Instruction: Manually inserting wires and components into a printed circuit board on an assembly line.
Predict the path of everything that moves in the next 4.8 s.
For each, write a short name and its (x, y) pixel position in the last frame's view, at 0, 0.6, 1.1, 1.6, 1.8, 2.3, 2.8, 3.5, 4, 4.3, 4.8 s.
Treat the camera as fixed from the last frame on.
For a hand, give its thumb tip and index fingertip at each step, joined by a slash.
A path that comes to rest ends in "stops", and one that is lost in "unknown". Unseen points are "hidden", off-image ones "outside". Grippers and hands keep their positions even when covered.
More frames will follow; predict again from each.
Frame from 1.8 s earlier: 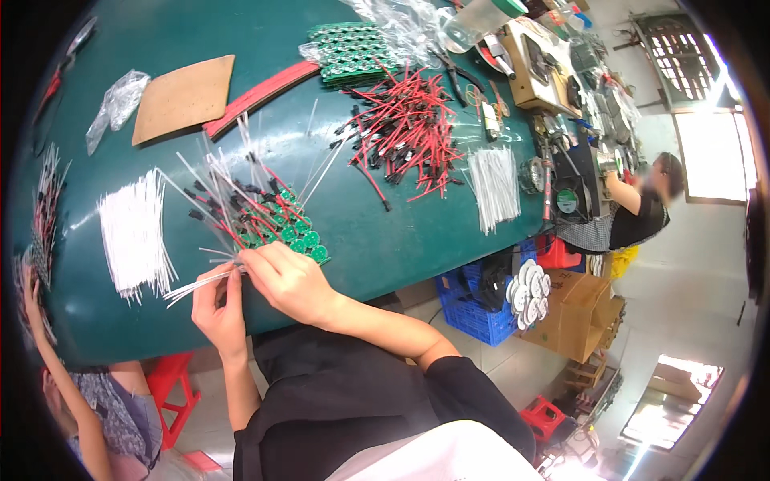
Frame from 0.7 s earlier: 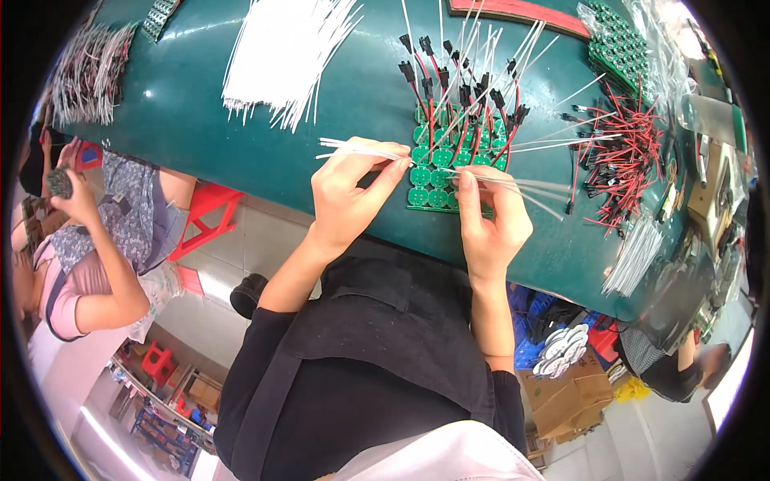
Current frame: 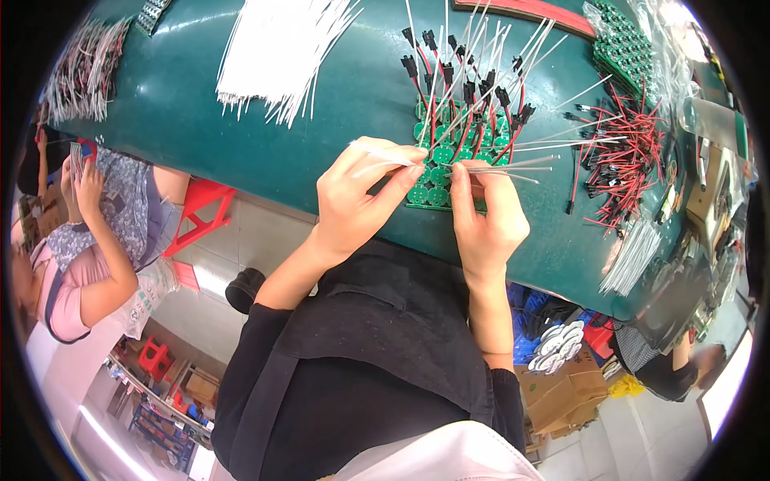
bunch of white wires: (385, 156) (398, 159) (396, 146) (394, 132) (387, 134) (376, 150) (414, 164) (426, 166) (434, 168) (443, 158) (452, 162)
bunch of grey wires: (505, 170) (497, 153) (514, 163) (507, 150) (503, 152) (513, 165) (521, 177) (526, 169) (536, 170) (538, 167) (553, 173)
left hand: (416, 167)/(418, 149) (424, 166)/(424, 155) (433, 164)/(437, 140) (416, 179)/(414, 168) (412, 180)/(410, 170) (410, 187)/(409, 173) (446, 171)/(441, 167) (451, 167)/(448, 143) (457, 175)/(457, 165) (462, 169)/(460, 160) (470, 169)/(471, 148)
right hand: (456, 170)/(466, 170) (447, 166)/(462, 161) (460, 168)/(475, 166) (454, 167)/(466, 163) (453, 172)/(467, 166) (439, 174)/(450, 169) (477, 171)/(490, 170) (482, 171)/(494, 158) (490, 170)/(502, 172) (489, 168)/(501, 168) (502, 179)/(517, 176)

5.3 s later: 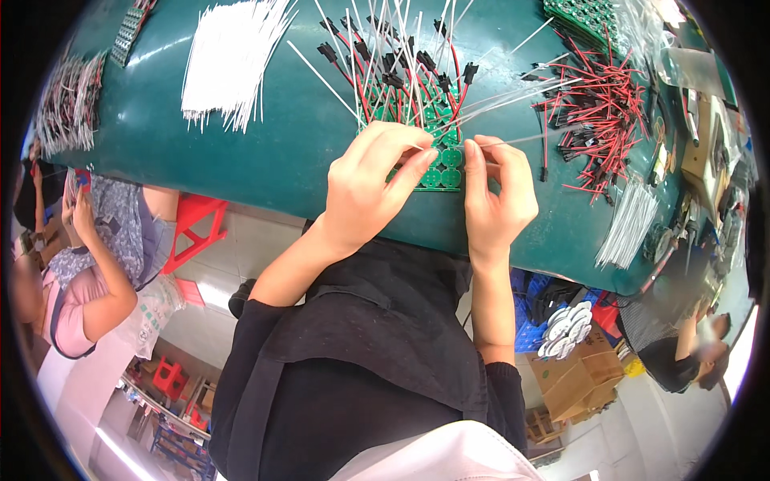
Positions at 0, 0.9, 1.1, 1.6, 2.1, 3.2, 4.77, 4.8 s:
red wire with black connector: (545, 148) (545, 148) (542, 147) (490, 209) (419, 177) (425, 157) (458, 140) (458, 140)
red wire with black connector: hidden (593, 209) (593, 209) (593, 209) (593, 209) (562, 204) (383, 173) (382, 173)
left hand: (430, 153)/(424, 140) (449, 141)/(440, 114) (453, 144)/(438, 123) (433, 205)/(444, 191) (429, 189)/(431, 177) (427, 168)/(426, 161) (401, 168)/(401, 163) (401, 168)/(401, 163)
right hand: (469, 144)/(481, 143) (526, 152)/(533, 144) (537, 170)/(557, 178) (485, 242)/(488, 252) (555, 218)/(552, 210) (540, 224)/(536, 228) (544, 206)/(548, 190) (542, 207)/(546, 190)

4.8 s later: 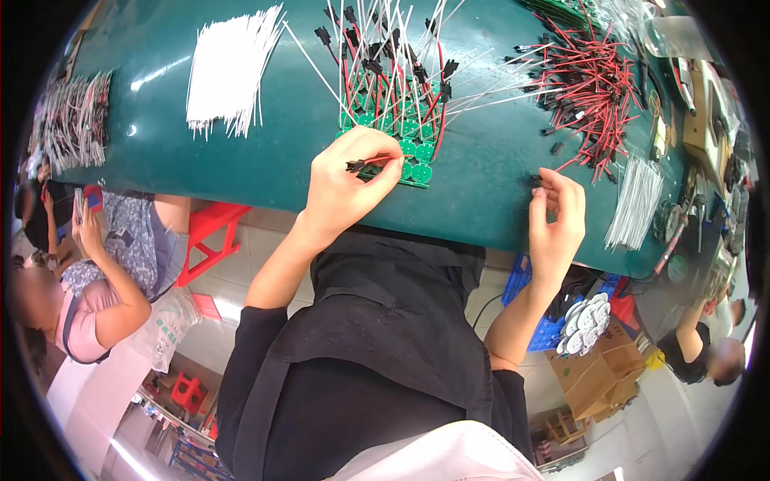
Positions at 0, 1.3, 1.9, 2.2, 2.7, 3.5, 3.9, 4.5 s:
red wire with black connector: (374, 161) (407, 117) stops
red wire with black connector: (555, 171) (335, 143) (344, 148) (350, 146) (350, 150) (362, 134) (369, 125) (369, 125)
red wire with black connector: hidden (609, 167) (550, 167) (543, 170) (536, 170) (476, 202) (420, 239) (345, 134)
left hand: (396, 160)/(395, 155) (378, 158)/(377, 150) (382, 156)/(380, 144) (382, 152)/(379, 143) (380, 153)/(379, 147) (394, 150)/(379, 139) (393, 203)/(407, 197) (362, 149)/(353, 142)
right hand: (543, 190)/(545, 172) (608, 175)/(616, 161) (544, 180)/(553, 179) (537, 182)/(546, 181) (531, 180)/(540, 181) (473, 232)/(481, 217) (433, 238)/(433, 220) (626, 219)/(633, 216)

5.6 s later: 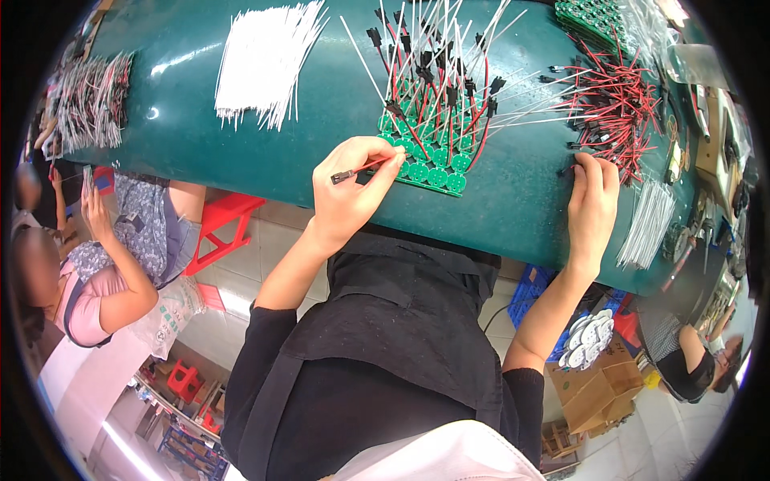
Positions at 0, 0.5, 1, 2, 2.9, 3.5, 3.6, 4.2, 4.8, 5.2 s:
red wire with black connector: (361, 170) (359, 168) (371, 174) (338, 149) (357, 167) (367, 141) (369, 136) (380, 109) stops
single white wire: hidden hidden hidden hidden hidden hidden (368, 83) (368, 83) (456, 192) (432, 174)
bunch of grey wires: hidden hidden hidden hidden hidden hidden hidden hidden (646, 237) (583, 217)
left hand: (398, 157)/(390, 154) (395, 156)/(390, 150) (400, 157)/(391, 153) (388, 166)/(384, 155) (380, 155)/(378, 149) (392, 148)/(373, 122) (410, 146)/(390, 120) (321, 131)/(319, 130) (415, 154)/(425, 139) (418, 224)/(444, 212)
right hand: (581, 168)/(582, 158) (572, 166)/(576, 159) (575, 177)/(580, 169) (522, 185)/(516, 167) (574, 201)/(567, 190) (637, 229)/(647, 229) (639, 232)/(646, 230) (650, 235)/(653, 237) (650, 244)/(647, 242) (583, 213)/(587, 202)

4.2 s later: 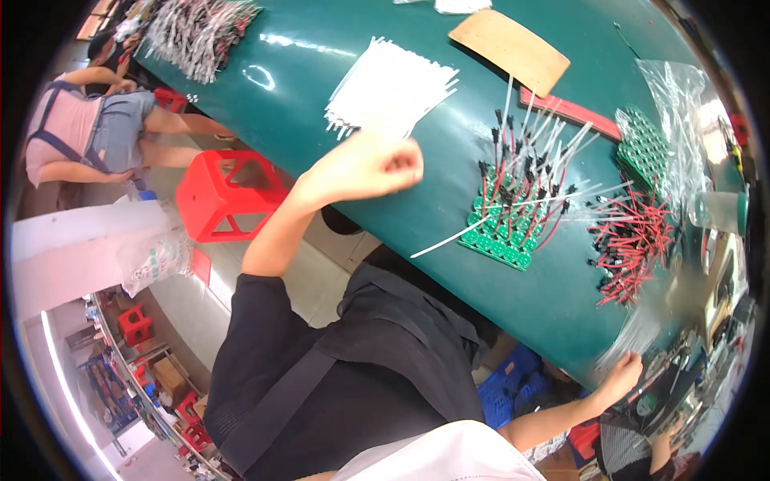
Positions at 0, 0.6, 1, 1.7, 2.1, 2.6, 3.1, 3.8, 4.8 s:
single white wire: (449, 238) (497, 270) (480, 249) (539, 196) hidden hidden hidden hidden hidden
bunch of grey wires: hidden (627, 350) (582, 319) (589, 312) (577, 302) (574, 303) (566, 302) (526, 245) (539, 255)
bunch of white wires: hidden hidden hidden hidden hidden (370, 86) (398, 163) (438, 197) (453, 200)
left hand: (415, 178)/(412, 175) (485, 229)/(493, 220) (460, 284)/(482, 282) (477, 244)/(499, 233) (402, 110)/(385, 104) (373, 79)/(370, 85) (421, 184)/(421, 172) (456, 222)/(459, 210) (466, 227)/(470, 214)
right hand: (630, 352)/(632, 355) (629, 356)/(626, 355) (583, 316)/(588, 309) (574, 299)/(577, 293) (550, 283)/(552, 278) (541, 283)/(544, 276) (527, 273)/(531, 267) (482, 232)/(490, 231) (496, 238)/(507, 234)

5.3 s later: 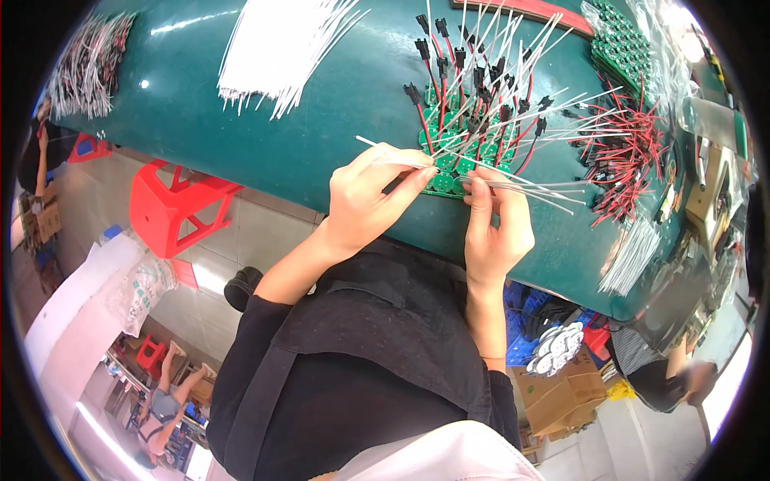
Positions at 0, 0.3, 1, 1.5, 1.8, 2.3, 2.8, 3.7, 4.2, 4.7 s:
bunch of grey wires: (527, 189) (529, 180) (522, 175) (516, 172) (516, 160) (543, 176) (534, 163) (564, 188) (555, 183) (554, 182)
bunch of white wires: (395, 156) (419, 159) (416, 168) (418, 166) (418, 163) (441, 156) (430, 156) (438, 163) (447, 170) (456, 177)
left hand: (424, 172)/(424, 158) (432, 172)/(436, 155) (447, 178)/(442, 169) (446, 174)/(443, 166) (448, 173)/(444, 165) (456, 176)/(456, 159) (468, 178)/(466, 165) (464, 177)/(462, 169) (471, 178)/(469, 158) (485, 183)/(481, 175)
right hand: (470, 179)/(478, 174) (478, 176)/(488, 171) (472, 173)/(484, 170) (470, 173)/(482, 168) (468, 175)/(484, 163) (491, 174)/(501, 172) (486, 176)/(500, 168) (513, 183)/(520, 183) (508, 181)/(515, 181) (511, 184)/(526, 171)

